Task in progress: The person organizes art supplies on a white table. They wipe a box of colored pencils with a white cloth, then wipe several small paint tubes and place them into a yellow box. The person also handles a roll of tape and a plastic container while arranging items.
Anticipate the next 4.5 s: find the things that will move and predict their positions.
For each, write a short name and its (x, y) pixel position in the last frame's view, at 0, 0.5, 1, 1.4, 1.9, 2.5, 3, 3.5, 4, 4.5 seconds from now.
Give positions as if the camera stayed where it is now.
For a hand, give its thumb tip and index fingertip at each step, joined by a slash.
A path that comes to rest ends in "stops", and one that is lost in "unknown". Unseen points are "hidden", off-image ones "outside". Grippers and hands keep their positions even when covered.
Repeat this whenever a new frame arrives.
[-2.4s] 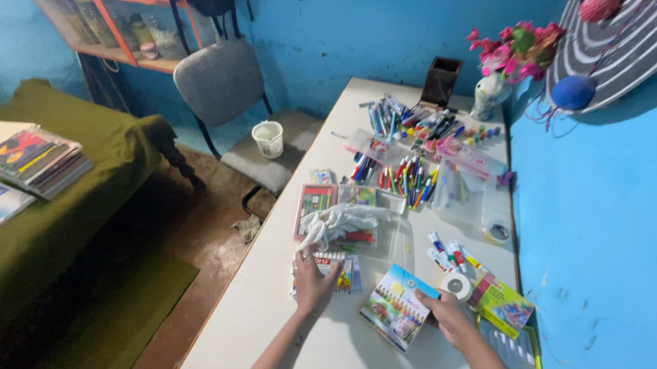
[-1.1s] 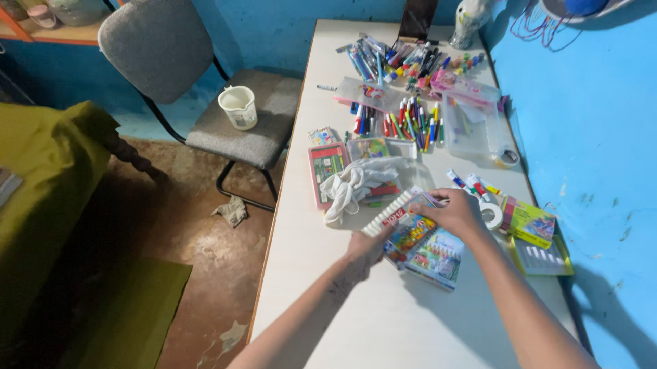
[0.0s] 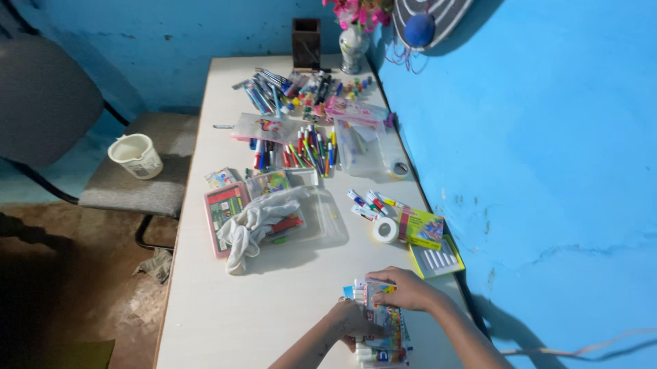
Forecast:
blue colored pencil box: (361, 311) (412, 316) hidden hidden hidden hidden hidden hidden hidden (417, 304)
Doms marker pack: (381, 323) (439, 336) (437, 304) stops
white cloth: (253, 224) (253, 224) (253, 224) (253, 224) (253, 224) (261, 206) (319, 205) (416, 201) (409, 203) (376, 171)
yellow box tray with white insert: (437, 258) (437, 258) (420, 263) (344, 271) (331, 282) stops
white tape roll: (385, 230) (385, 230) (385, 230) (385, 230) (381, 237) (373, 269) stops
yellow paint tube: (388, 201) (388, 201) (388, 201) (388, 201) (388, 201) (388, 201) (388, 201) (388, 201) (375, 211) hidden
left hand: (386, 327)/(376, 319) (432, 340)/(420, 333) (353, 270)/(337, 273) (331, 280)/(319, 251) (312, 303)/(321, 257) (271, 238)/(250, 209) (306, 203)/(311, 197) (337, 219)/(342, 216) (361, 218)/(363, 212) (375, 198)/(377, 182)
right hand: (376, 300)/(368, 276) (431, 305)/(426, 284) (407, 275)/(403, 273) (349, 271)/(348, 265) (377, 244)/(382, 223) (355, 234)/(357, 210) (329, 199)/(316, 194) (430, 175)/(418, 181) (419, 185)/(408, 186) (374, 175)/(375, 176)

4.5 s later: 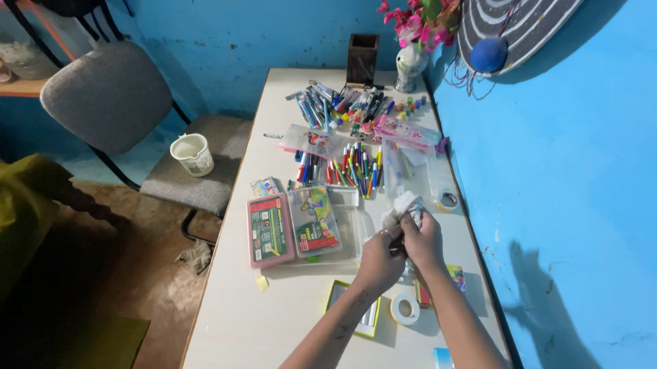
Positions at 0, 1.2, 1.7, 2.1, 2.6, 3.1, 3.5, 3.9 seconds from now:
white cloth: (407, 212) (339, 285) (331, 301) (374, 283) (352, 268) (371, 270) (402, 280) (388, 290)
yellow paint tube: hidden hidden (326, 308) (294, 317) (286, 316) (279, 314) stops
left hand: (402, 242)/(406, 224) (334, 269)/(337, 262) (327, 283)/(334, 283) (296, 295)/(294, 279) (292, 298)/(297, 283) (335, 280)/(338, 272) (355, 280)/(367, 275) (368, 271)/(371, 267)
right hand: (405, 214)/(406, 215) (344, 283)/(346, 285) (336, 281)/(344, 284) (384, 265)/(395, 272) (365, 275)/(371, 265) (384, 265)/(396, 264) (426, 253)/(432, 267) (400, 266)/(403, 275)

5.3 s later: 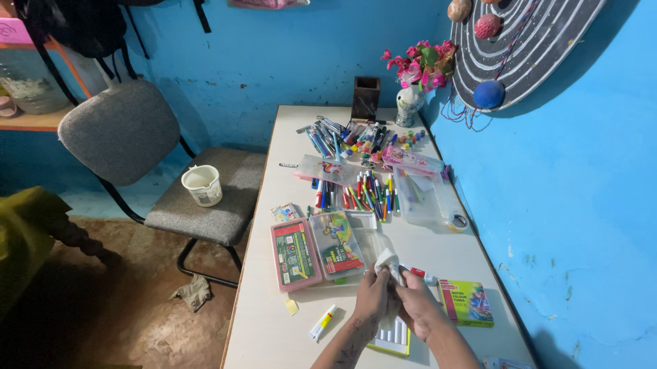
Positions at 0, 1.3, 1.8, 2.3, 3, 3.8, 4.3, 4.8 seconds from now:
white cloth: (387, 266) (424, 289) (417, 269) (385, 251) (354, 257) (356, 264) (412, 254) (404, 263)
blue paint tube: hidden (339, 292) (336, 309) (333, 328) stops
left hand: (385, 271)/(389, 266) (338, 297)/(339, 288) (373, 287)/(366, 271) (403, 276)/(403, 260) (341, 249)/(372, 240) (339, 262)/(361, 266) (330, 290)/(325, 288) (321, 289)/(319, 284)
right hand: (395, 284)/(388, 273) (424, 303)/(432, 283) (427, 288)/(425, 268) (413, 253)/(400, 250) (369, 273)/(373, 247) (356, 283)/(363, 291) (409, 263)/(422, 259) (404, 275)/(414, 262)

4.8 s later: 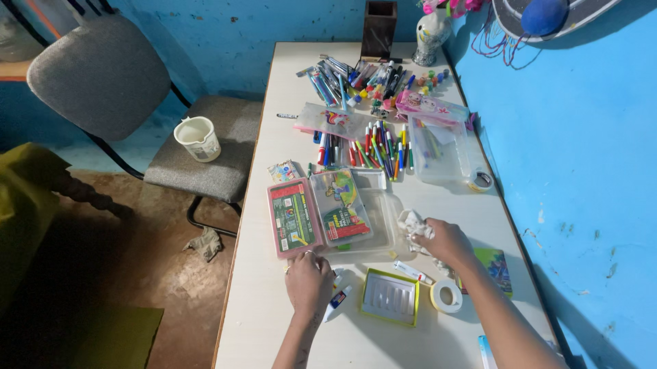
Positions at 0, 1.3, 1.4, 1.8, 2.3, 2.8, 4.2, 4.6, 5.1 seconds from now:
white cloth: (414, 228) (417, 220) (394, 218) (413, 223) (437, 214) (412, 209) (359, 267) (397, 256) (416, 243)
red paint tube: hidden hidden hidden hidden (392, 215) (411, 229) (350, 247) (328, 258) (327, 270)
left hand: (321, 259)/(318, 253) (400, 226)/(401, 214) (413, 227)/(418, 231) (425, 256)/(429, 249) (389, 230)/(396, 220) (408, 244)/(407, 232) (345, 239)/(351, 234) (326, 263)/(329, 250) (327, 270)/(336, 258)
right hand: (413, 240)/(425, 226) (424, 227)/(442, 192) (408, 230)/(434, 187) (409, 215)/(418, 211) (466, 200)/(447, 199) (426, 209)/(428, 211) (356, 266)/(358, 253) (403, 241)/(414, 247) (419, 228)/(427, 228)

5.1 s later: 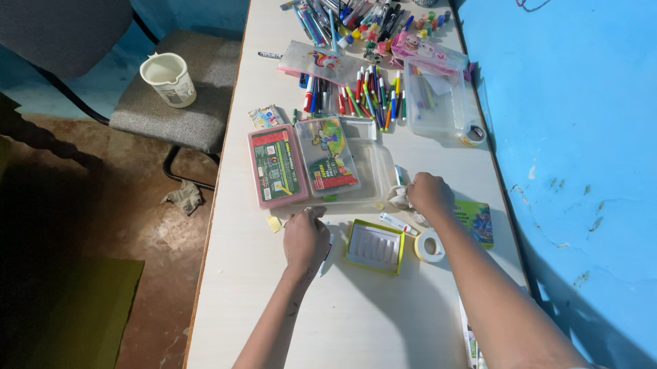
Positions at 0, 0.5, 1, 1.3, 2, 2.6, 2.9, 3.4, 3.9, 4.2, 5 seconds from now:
white cloth: (404, 200) (401, 197) (383, 195) (377, 178) (380, 190) (408, 236) (402, 249) (398, 248) (457, 212) (434, 216) (410, 217)
red paint tube: (315, 222) (314, 233) (314, 243) stops
green paint tube: (399, 175) (400, 174) (351, 167) (354, 173) hidden hidden (371, 281) (298, 247) hidden hidden (291, 264)
left hand: (315, 223)/(323, 212) (328, 218)/(333, 208) (359, 175)/(361, 164) (357, 177)/(364, 164) (406, 222)/(420, 220) (421, 267)/(385, 204) (383, 276)/(373, 228) (301, 245)/(297, 229) (351, 203)/(352, 186) (379, 199)/(380, 180) (369, 228)/(364, 213)
right hand: (409, 185)/(416, 186) (403, 187)/(410, 178) (367, 192)/(368, 185) (398, 175)/(395, 150) (398, 163)/(404, 188) (416, 229)/(412, 235) (410, 240)/(416, 239) (402, 238)/(407, 242) (467, 199)/(460, 190) (417, 221)/(426, 211) (405, 233)/(399, 221)

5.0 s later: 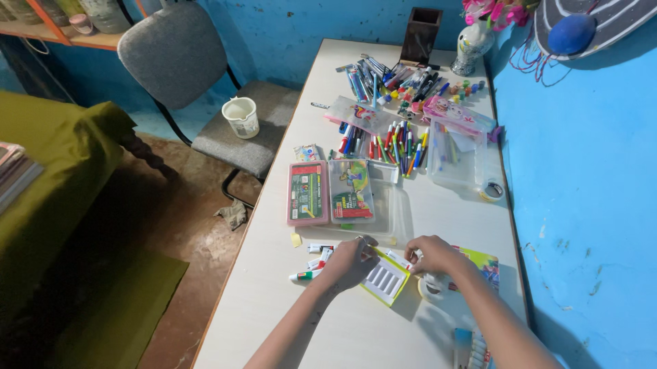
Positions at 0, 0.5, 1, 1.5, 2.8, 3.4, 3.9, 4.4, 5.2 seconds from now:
white cloth: (419, 258) (416, 258) (411, 251) (394, 227) (366, 230) (399, 278) (390, 292) (396, 285) (390, 283)
yellow box tray with white insert: (385, 278) (390, 287) (386, 287) (372, 294) (372, 294) (372, 294) (370, 289) (378, 295) (375, 292)
white paint tube: (398, 257) (396, 260) (394, 245) (337, 206) (338, 230) (303, 261) stops
left hand: (374, 260)/(372, 246) (369, 290)/(367, 272) (371, 287)/(369, 276) (357, 201)/(366, 191) (355, 237)/(359, 244) (345, 295)/(346, 256) (361, 315)/(370, 275) (361, 319)/(374, 254) (361, 313)/(372, 255)
right hand: (412, 273)/(408, 260) (421, 270)/(414, 260) (407, 260)/(410, 254) (396, 218)/(398, 204) (374, 210)/(384, 227) (393, 267)/(404, 259) (382, 301)/(381, 292) (390, 281)/(390, 278) (385, 283)/(384, 276)

